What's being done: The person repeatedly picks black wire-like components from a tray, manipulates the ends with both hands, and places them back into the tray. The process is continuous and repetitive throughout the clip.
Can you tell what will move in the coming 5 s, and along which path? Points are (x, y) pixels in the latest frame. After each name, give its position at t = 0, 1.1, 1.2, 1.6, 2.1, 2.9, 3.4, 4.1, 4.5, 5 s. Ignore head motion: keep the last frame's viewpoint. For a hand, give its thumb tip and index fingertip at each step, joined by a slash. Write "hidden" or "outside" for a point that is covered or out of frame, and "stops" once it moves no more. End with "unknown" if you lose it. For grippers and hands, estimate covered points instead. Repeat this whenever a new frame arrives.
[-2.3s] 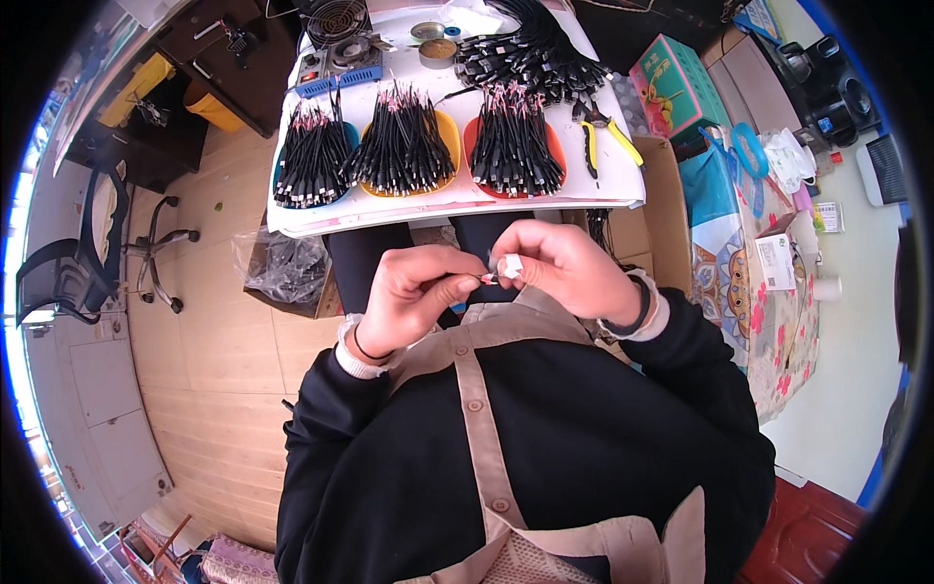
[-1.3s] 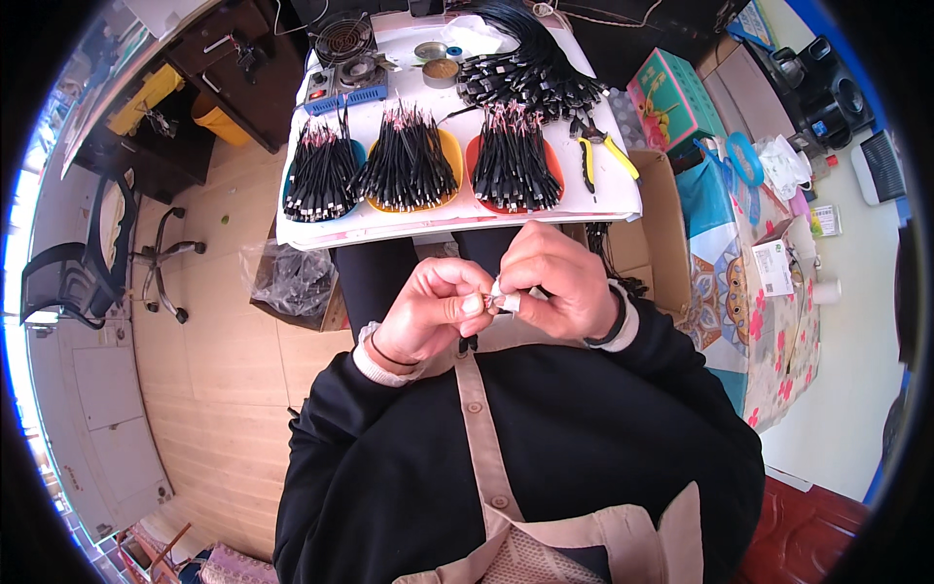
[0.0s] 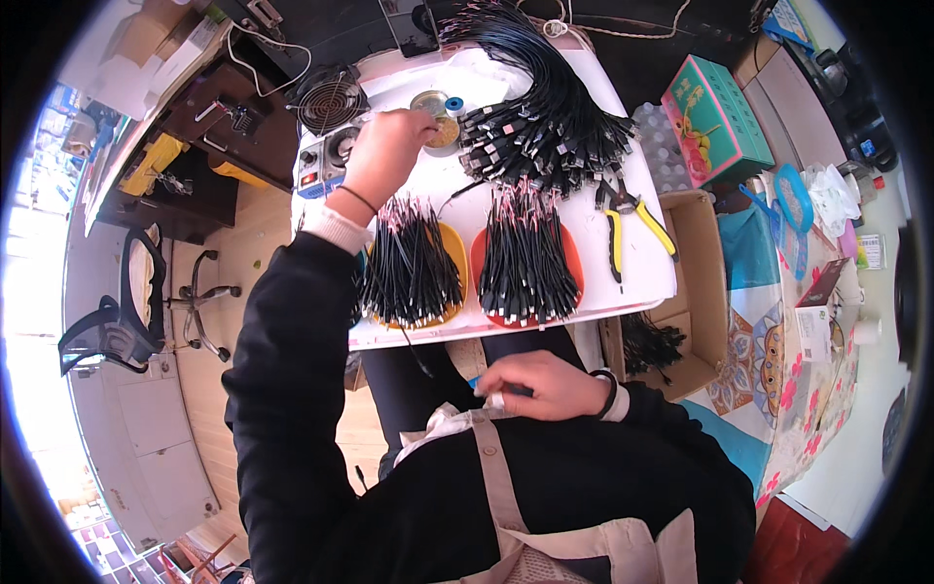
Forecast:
black cable bundle with stripped ends: (416, 359) (413, 342) (418, 344) (424, 337) (425, 338) hidden hidden hidden hidden hidden
left hand: (431, 132)/(432, 125) (384, 132)/(379, 129) (350, 143)/(346, 141) (331, 156)/(326, 156) (337, 150)/(333, 148) (565, 361)/(570, 299) (352, 307)/(352, 301) (321, 246)/(315, 251) (330, 205)/(319, 209) (323, 188)/(316, 186)
right hand: (500, 401)/(485, 389) (501, 399)/(491, 391) (495, 405)/(488, 397) (492, 404)/(483, 396) (494, 402)/(486, 394) (651, 381)/(643, 367) (649, 255)/(647, 252) (646, 277)/(632, 258) (441, 214)/(451, 220) (445, 213)/(454, 221)

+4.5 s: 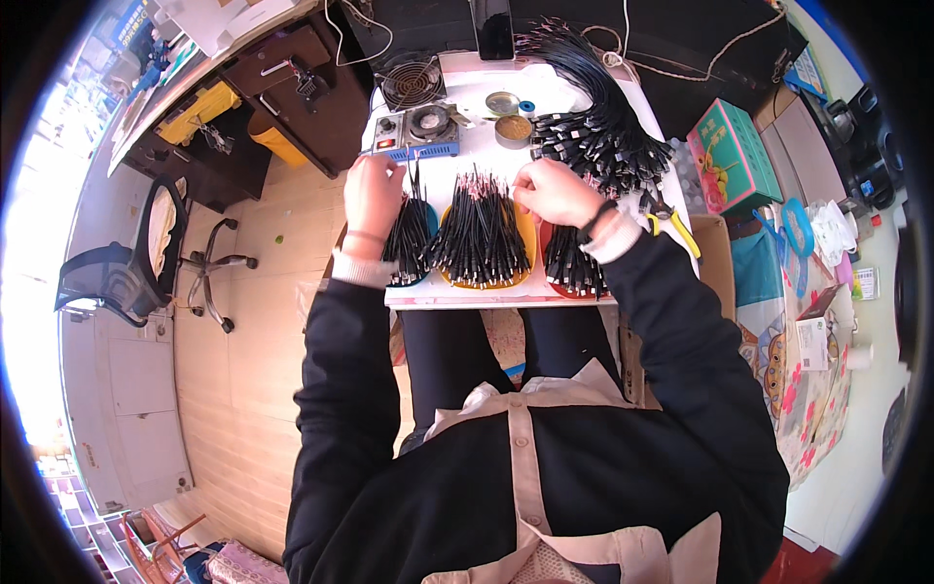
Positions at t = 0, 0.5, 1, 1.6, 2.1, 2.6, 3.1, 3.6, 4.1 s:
black cable bundle with stripped ends: hidden hidden (381, 190) (509, 325) (515, 319) (529, 319) (541, 322) (555, 305) (546, 296)
left hand: (404, 170)/(392, 173) (400, 153)/(391, 152) (371, 165)/(379, 158) (493, 275)/(505, 265) (515, 297)/(520, 284) (525, 328)/(530, 314) (536, 333)/(541, 321) (552, 309)/(559, 300) (543, 296)/(552, 288)
right hand: (514, 193)/(519, 202) (513, 196)/(518, 205) (513, 202)/(524, 204) (516, 299)/(526, 295) (541, 303)/(546, 293) (551, 317)/(545, 305) (558, 312)/(549, 302) (619, 232)/(618, 232) (613, 206)/(617, 204)

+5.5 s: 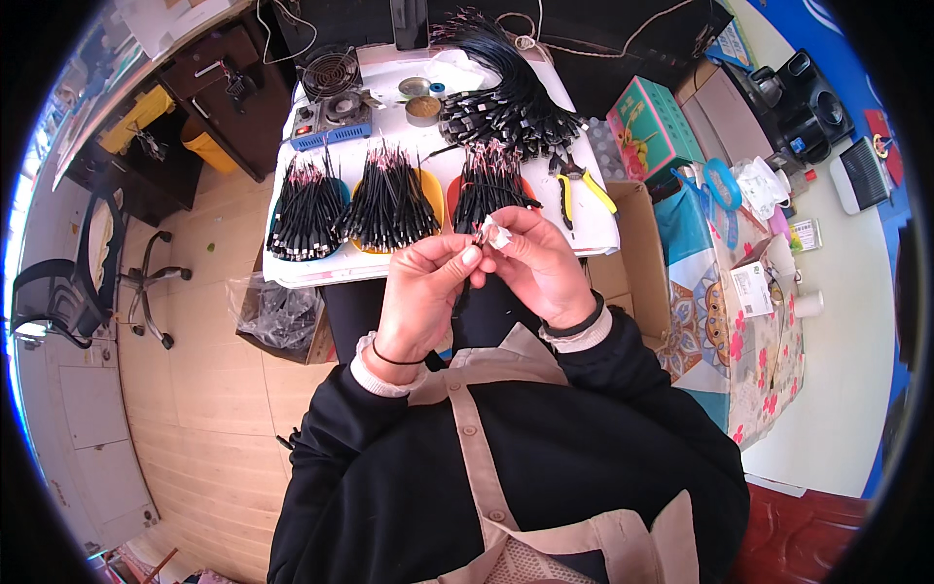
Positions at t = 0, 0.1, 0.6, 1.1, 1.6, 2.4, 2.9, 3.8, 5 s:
black cable bundle with stripped ends: (477, 245) (476, 245) (479, 263) (442, 243) (410, 222) (412, 205) (435, 254) (466, 260) (474, 276)
left hand: (472, 250)/(486, 245) (469, 249)/(483, 246) (475, 275)/(483, 271) (440, 245)/(449, 251) (404, 230)/(417, 231) (402, 205)/(418, 213) (426, 245)/(446, 247) (458, 265)/(473, 259) (464, 281)/(481, 283)
right hand: (501, 231)/(488, 226) (498, 231)/(484, 227) (487, 248)/(474, 245) (525, 84)/(521, 81) (517, 67)/(510, 67) (459, 338)/(445, 328) (477, 231)/(465, 220) (486, 250)/(478, 240) (488, 263)/(477, 259)

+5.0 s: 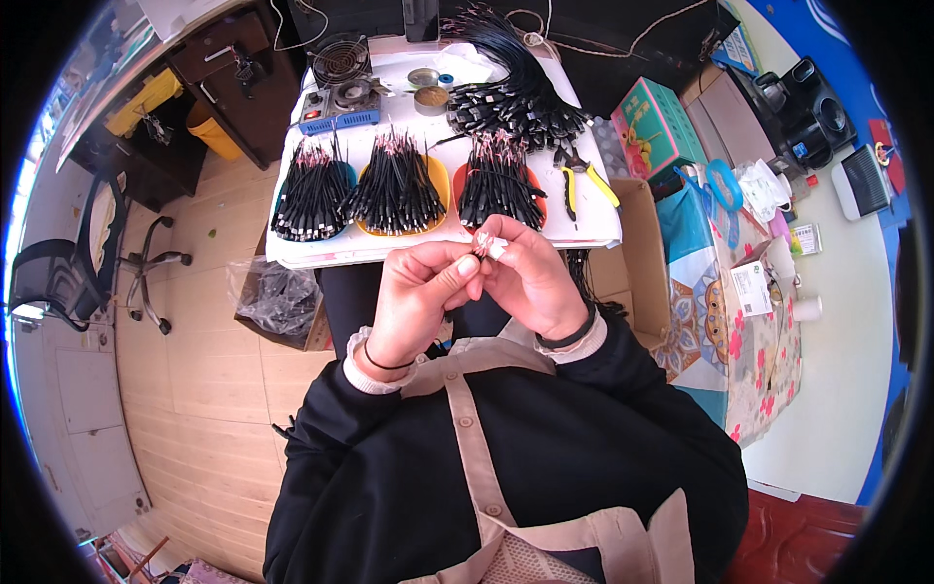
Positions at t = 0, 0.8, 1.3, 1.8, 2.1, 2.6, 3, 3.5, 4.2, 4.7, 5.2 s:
black cable bundle with stripped ends: (480, 255) (476, 244) (462, 245) (461, 288) (476, 296) (475, 279) (480, 288) (472, 284) (458, 315) (470, 308) (470, 304)
left hand: (470, 260)/(487, 263) (467, 251)/(481, 248) (455, 256)/(467, 258) (450, 294)/(460, 302) (467, 299)/(474, 310) (463, 292)/(468, 278) (468, 302)/(474, 279) (464, 293)/(467, 284) (449, 315)/(460, 312) (462, 310)/(467, 304) (463, 307)/(473, 302)
right hand: (494, 242)/(483, 239) (480, 224)/(460, 223) (473, 219)/(472, 232) (517, 250)/(511, 241) (500, 294)/(489, 280) (498, 281)/(494, 269) (493, 283)/(490, 288) (487, 284)/(490, 274) (520, 258)/(519, 244) (485, 306)/(482, 299) (488, 306)/(490, 291)

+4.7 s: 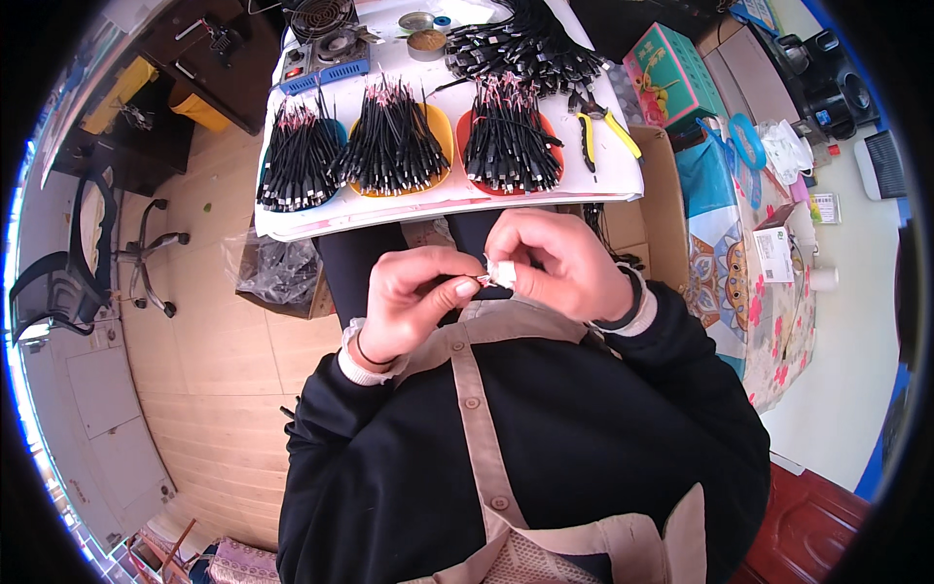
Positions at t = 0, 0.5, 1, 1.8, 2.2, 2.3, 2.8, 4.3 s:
black cable bundle with stripped ends: (483, 280) (483, 276) (482, 280) (480, 268) (431, 108) (362, 164) (348, 239) (340, 247)
left hand: (474, 283)/(479, 275) (475, 279)/(485, 272) (461, 279)/(481, 273) (470, 273)/(480, 264) (403, 119)/(413, 111) (407, 46)/(413, 43) (405, 48)/(407, 49) (318, 53)/(319, 55)
right hand: (500, 278)/(497, 269) (503, 277)/(505, 262) (502, 277)/(503, 264) (494, 269)/(498, 255) (508, 205)/(498, 201) (491, 222)/(483, 222) (487, 253)/(476, 248) (470, 271)/(463, 264)

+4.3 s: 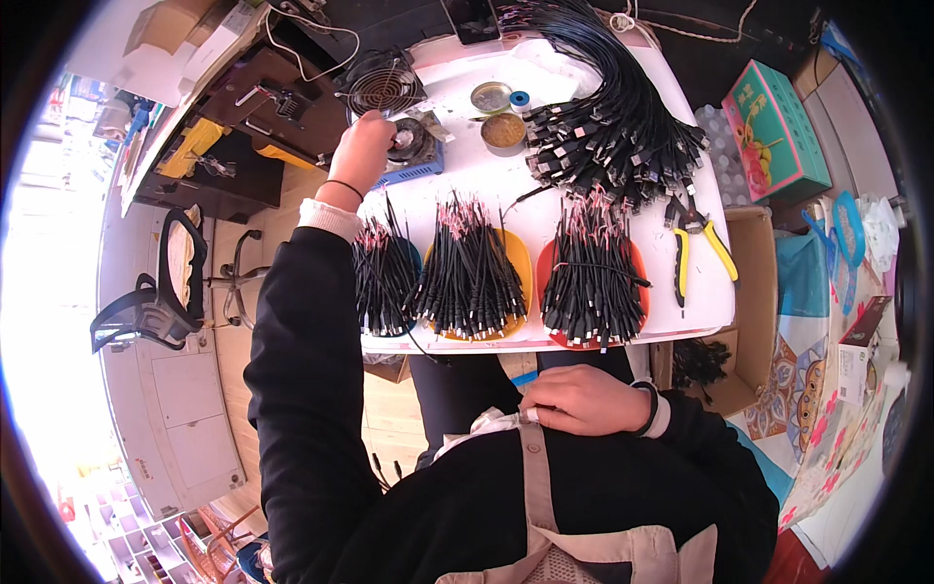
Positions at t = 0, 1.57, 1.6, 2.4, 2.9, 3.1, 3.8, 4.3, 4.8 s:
short black cables with stripped ends: hidden hidden hidden hidden (335, 302) (407, 366) (487, 424) (512, 412) (499, 430)
left hand: (386, 139)/(388, 141) (363, 286)/(362, 280) (365, 278)/(364, 274) (352, 243)/(346, 244) (322, 278)/(319, 262) (383, 318)/(400, 307) (486, 394)/(501, 392) (502, 404)/(517, 401) (485, 431)/(501, 437)
right hand: (535, 418)/(530, 408) (720, 269)/(716, 271) (720, 266)/(715, 263) (696, 267)/(691, 250) (508, 197)/(520, 209) (506, 190)/(513, 193) (511, 385)/(515, 371) (529, 411)/(529, 392) (527, 419)/(516, 398)

